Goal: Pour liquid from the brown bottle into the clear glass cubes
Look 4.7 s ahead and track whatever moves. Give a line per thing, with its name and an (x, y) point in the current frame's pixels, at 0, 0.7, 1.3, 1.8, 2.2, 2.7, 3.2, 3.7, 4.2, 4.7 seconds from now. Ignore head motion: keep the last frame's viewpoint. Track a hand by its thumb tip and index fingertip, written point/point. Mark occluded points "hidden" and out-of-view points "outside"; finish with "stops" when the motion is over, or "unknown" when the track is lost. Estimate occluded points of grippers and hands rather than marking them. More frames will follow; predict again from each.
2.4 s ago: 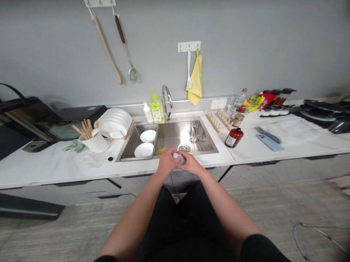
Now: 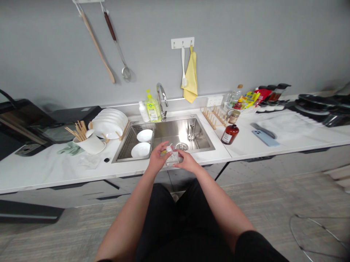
clear glass cube bottle: (173, 158) (172, 159) (172, 158) (173, 158) (173, 158) (172, 157) (172, 161) (176, 169) (164, 159) (158, 147)
small white spray cap with tube: (169, 148) (165, 148) (148, 155) (91, 173) (98, 167) (101, 166) (98, 164) stops
left hand: (173, 152)/(169, 143) (170, 150)/(166, 142) (151, 157)/(146, 152) (91, 170)/(86, 175) (98, 167)/(95, 170) (103, 166)/(100, 165) (160, 168)/(155, 155) (179, 180)/(175, 162) (167, 166)/(161, 153) (161, 153)/(155, 144)
right hand: (172, 167)/(172, 151) (172, 167)/(172, 151) (172, 166)/(172, 151) (172, 166)/(173, 152) (172, 166)/(173, 152) (172, 166)/(173, 151) (171, 169)/(173, 154) (175, 180)/(175, 160) (221, 140)/(232, 137) (221, 135)/(234, 130)

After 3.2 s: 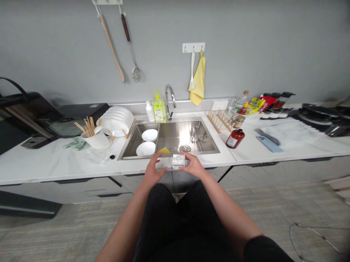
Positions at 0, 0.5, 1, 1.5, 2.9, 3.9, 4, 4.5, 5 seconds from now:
clear glass cube bottle: (178, 161) (183, 169) (170, 158) (165, 147) (170, 127) (171, 129) stops
brown bottle with white label: (235, 138) (235, 138) (235, 138) (235, 139) (183, 131) (182, 133) stops
left hand: (167, 167)/(162, 155) (187, 180)/(182, 162) (174, 166)/(168, 153) (168, 152)/(162, 144) (171, 131)/(168, 123) (173, 134)/(171, 126) stops
right hand: (177, 169)/(179, 154) (182, 180)/(183, 160) (228, 143)/(238, 141) (227, 138)/(239, 135) (181, 134)/(181, 126) (180, 138)/(179, 130) stops

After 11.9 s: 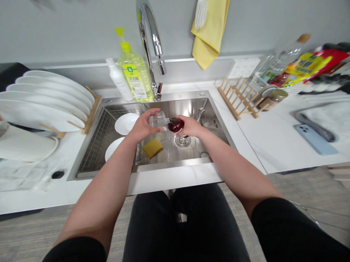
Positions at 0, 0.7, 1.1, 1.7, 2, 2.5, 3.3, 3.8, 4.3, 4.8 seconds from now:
left hand: (163, 131)/(160, 110) (163, 131)/(159, 109) (163, 130)/(158, 109) (163, 130)/(157, 107) (163, 129)/(157, 107) (163, 129)/(156, 109) (163, 129)/(155, 103) (162, 128)/(155, 102) stops

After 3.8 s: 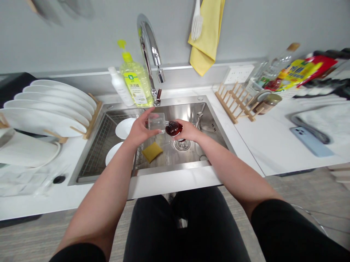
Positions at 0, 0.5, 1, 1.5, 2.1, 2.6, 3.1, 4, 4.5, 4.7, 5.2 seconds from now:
clear glass cube bottle: (156, 122) (156, 123) (157, 123) (157, 120) (158, 118) (160, 117) (163, 114) (167, 111) (169, 109) stops
left hand: (162, 133)/(154, 108) (161, 132)/(154, 107) (162, 132)/(155, 106) (162, 130)/(156, 103) (163, 129)/(158, 101) (166, 127)/(160, 98) (168, 126)/(164, 94) (169, 123)/(172, 91) (170, 123)/(176, 91) stops

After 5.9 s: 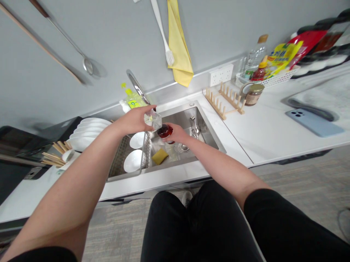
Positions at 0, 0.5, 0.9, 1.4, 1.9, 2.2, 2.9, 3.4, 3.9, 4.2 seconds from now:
clear glass cube bottle: (153, 120) (146, 134) (146, 145) (147, 157) (149, 157) (149, 157) (150, 158) (155, 162) (159, 162) (159, 162)
brown bottle with white label: (165, 132) (164, 136) (165, 138) (188, 141) (240, 132) (242, 129) (248, 127) (244, 134) stops
left hand: (155, 130)/(157, 107) (152, 142)/(146, 125) unknown
right hand: (163, 141)/(161, 126) (163, 146)/(159, 131) (163, 148)/(161, 131) (183, 148)/(187, 131) (230, 134)/(241, 120) (233, 133)/(243, 119) (240, 130)/(258, 113) (157, 172)/(160, 149) (156, 173)/(161, 156) (157, 172)/(161, 155)

